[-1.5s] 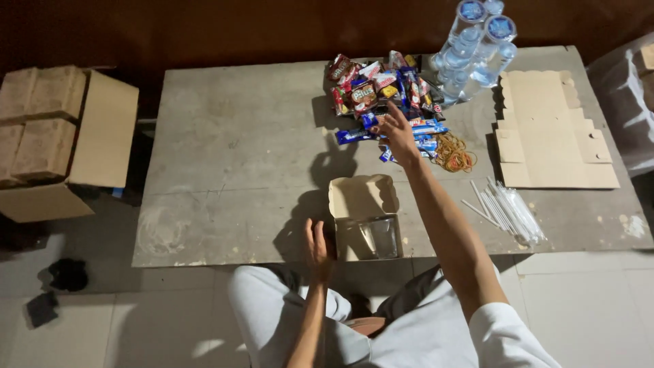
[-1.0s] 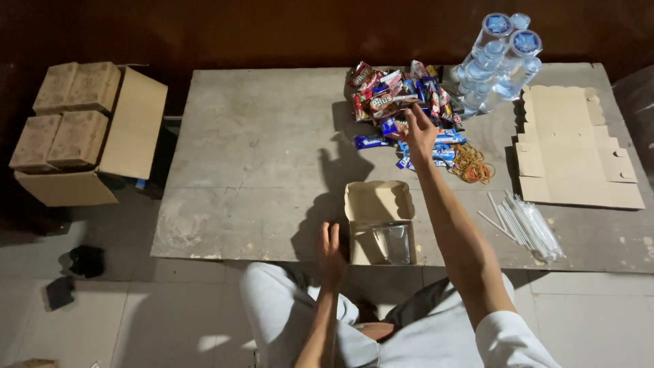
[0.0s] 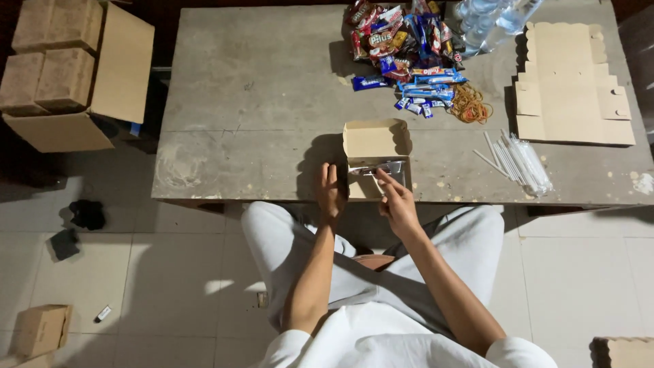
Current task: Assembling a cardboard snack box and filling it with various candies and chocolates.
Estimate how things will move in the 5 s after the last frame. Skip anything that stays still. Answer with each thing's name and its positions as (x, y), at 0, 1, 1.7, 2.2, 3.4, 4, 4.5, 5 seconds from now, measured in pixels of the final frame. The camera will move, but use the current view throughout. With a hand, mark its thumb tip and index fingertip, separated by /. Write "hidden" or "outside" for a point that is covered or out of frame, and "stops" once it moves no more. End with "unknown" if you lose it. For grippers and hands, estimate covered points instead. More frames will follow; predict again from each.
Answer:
red and yellow biscuit packet: (370, 171) (362, 181) stops
dark blue snack bar: (369, 83) (369, 83) (369, 83) (359, 86) (408, 167) (381, 173) (378, 176) (377, 177)
left hand: (344, 184)/(336, 166) (346, 180)/(337, 170) (346, 180)/(339, 166) (355, 186)/(337, 169) (344, 181)/(340, 170) (346, 180)/(341, 178) stops
right hand: (380, 182)/(380, 169) (368, 180)/(368, 190) (372, 130)/(369, 128) (362, 92)/(356, 79) (411, 147)/(403, 159) (378, 174)/(384, 167) (378, 178)/(381, 175) (378, 186)/(379, 183)

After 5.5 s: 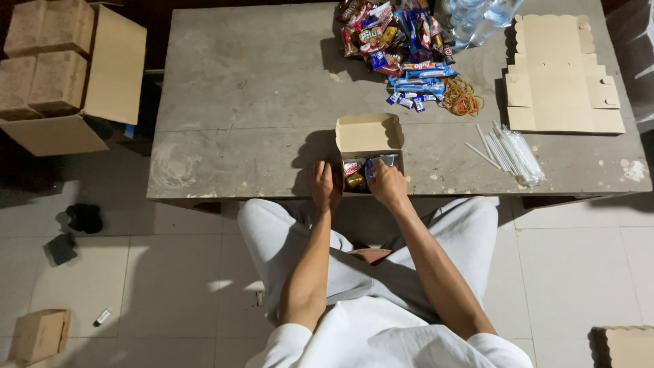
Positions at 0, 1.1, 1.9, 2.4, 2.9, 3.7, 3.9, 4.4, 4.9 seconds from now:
dark red Pilus packet: (372, 36) (372, 36) (372, 36) (372, 36) (372, 36) (372, 36) (372, 36) (371, 38) (387, 47)
left hand: (328, 169)/(328, 168) (334, 172)/(332, 168) (342, 178)/(332, 164) (336, 173)/(330, 162) (335, 167)/(333, 163) (339, 164)/(337, 160) (339, 164)/(334, 156) (343, 163)/(338, 159) (332, 164)/(333, 164)
right hand: (371, 179)/(375, 171) (376, 178)/(375, 178) (378, 179)/(373, 168) (379, 185)/(370, 165) (369, 175)/(360, 170) (359, 99)/(358, 97) (370, 52)/(370, 35) (373, 53)/(373, 47) (387, 55)/(398, 50)

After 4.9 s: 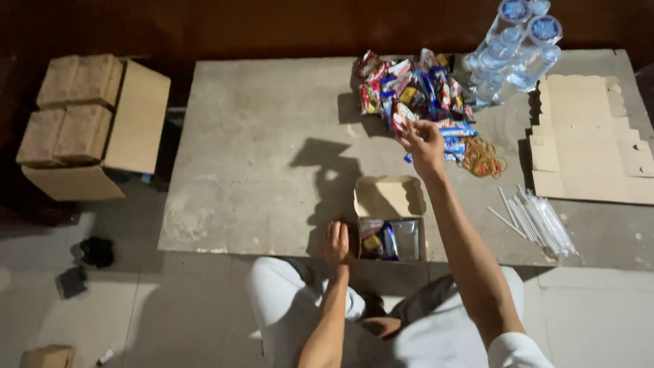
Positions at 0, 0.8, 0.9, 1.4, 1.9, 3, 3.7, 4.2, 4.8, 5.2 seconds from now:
dark red Pilus packet: (404, 119) (375, 236) (375, 234) (372, 237) stops
black wafer packet: (465, 105) (465, 105) (465, 105) (465, 105) (465, 105) (465, 105) (465, 105) (466, 105) (480, 113) (486, 168)
left hand: (344, 230)/(345, 229) (353, 239)/(347, 227) (353, 239)/(347, 232) (354, 239)/(346, 231) (355, 239)/(347, 232) (356, 237)/(347, 231) (353, 231)/(347, 230) (351, 230)/(347, 228) (345, 232)/(345, 230) (353, 236)/(347, 230)
right hand: (404, 127)/(415, 122) (377, 253)/(379, 232) (374, 251)/(382, 236) (370, 242)/(369, 227) (367, 243)/(368, 232) (376, 244)/(379, 230) (404, 197)/(400, 189) (457, 115)/(460, 113) (487, 133)/(489, 125) (489, 177)/(495, 175)

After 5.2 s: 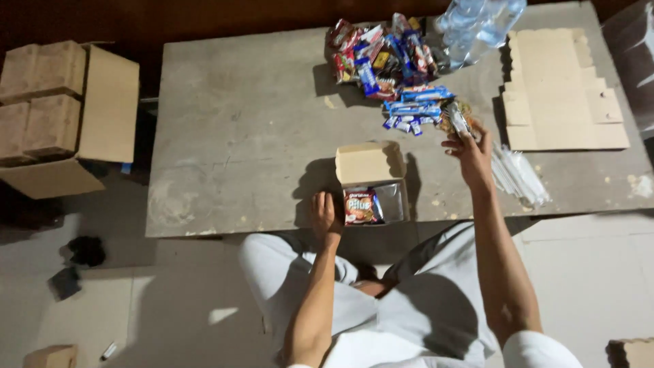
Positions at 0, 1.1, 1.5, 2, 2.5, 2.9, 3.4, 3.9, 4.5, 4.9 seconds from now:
black wafer packet: (459, 122) (371, 211) (370, 210) (372, 203) stops
left hand: (337, 201)/(330, 195) (335, 209)/(330, 200) (367, 206)/(371, 203) (362, 213)/(363, 203) (363, 214)/(366, 194) (361, 214)/(363, 202) (360, 215)/(362, 199) (357, 201)/(357, 196) stops
right hand: (461, 130)/(467, 127) (365, 223)/(374, 217) (374, 226)/(370, 216) (378, 221)/(377, 219) (379, 220)/(373, 208) (378, 225)/(373, 207) (379, 220)/(368, 194) (369, 214)/(365, 195) (373, 212)/(364, 203) (380, 200)/(372, 194)

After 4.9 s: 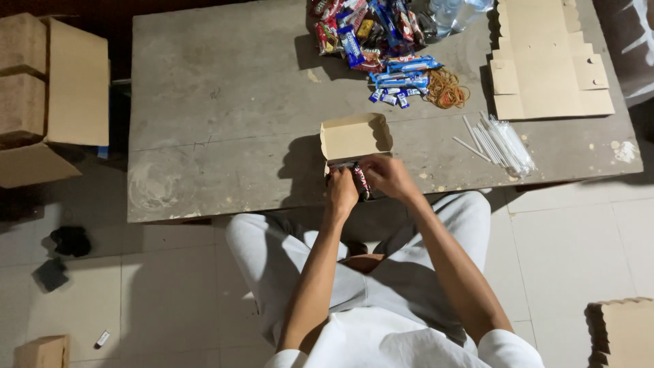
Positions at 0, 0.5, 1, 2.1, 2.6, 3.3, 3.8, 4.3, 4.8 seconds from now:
long light blue wafer stick: (401, 81) (401, 81) (399, 79) (351, 181) stops
small blue and white candy: hidden hidden hidden hidden (412, 110) (404, 104) (346, 188) (340, 184) (340, 184)
left hand: (346, 181)/(346, 173) (355, 177)/(349, 174) (336, 178)/(340, 176) (353, 209)/(353, 199) (338, 192)/(318, 184) stops
right hand: (367, 172)/(359, 167) (406, 106)/(403, 99) (406, 85)/(406, 83) (355, 187)/(356, 181) (410, 108)/(412, 106) (406, 109)/(404, 106) (348, 190)/(349, 190) (366, 166)/(369, 169) (465, 147)/(467, 148)

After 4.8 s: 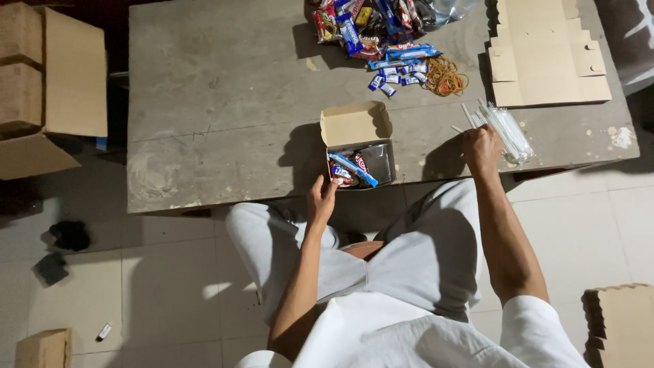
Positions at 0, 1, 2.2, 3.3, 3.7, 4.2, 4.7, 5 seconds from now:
brown cardboard snack box: (358, 146) (360, 145) (363, 162) (357, 144) (358, 144) (354, 145) stops
white wrapped straw: (468, 136) (351, 159) hidden hidden hidden hidden hidden hidden
left hand: (336, 180)/(322, 176) (332, 177)/(331, 170) (336, 161)/(328, 153) (332, 154)/(317, 151) (333, 160)/(320, 155) (334, 156)/(318, 128) (334, 141)/(319, 122) (332, 140)/(318, 121)
right hand: (465, 134)/(467, 135) (347, 167)/(346, 165) (400, 155)/(390, 147) (391, 146)/(389, 151) (391, 152)/(391, 152) (385, 149)/(392, 116) (376, 136)/(382, 114) (380, 137)/(385, 114)

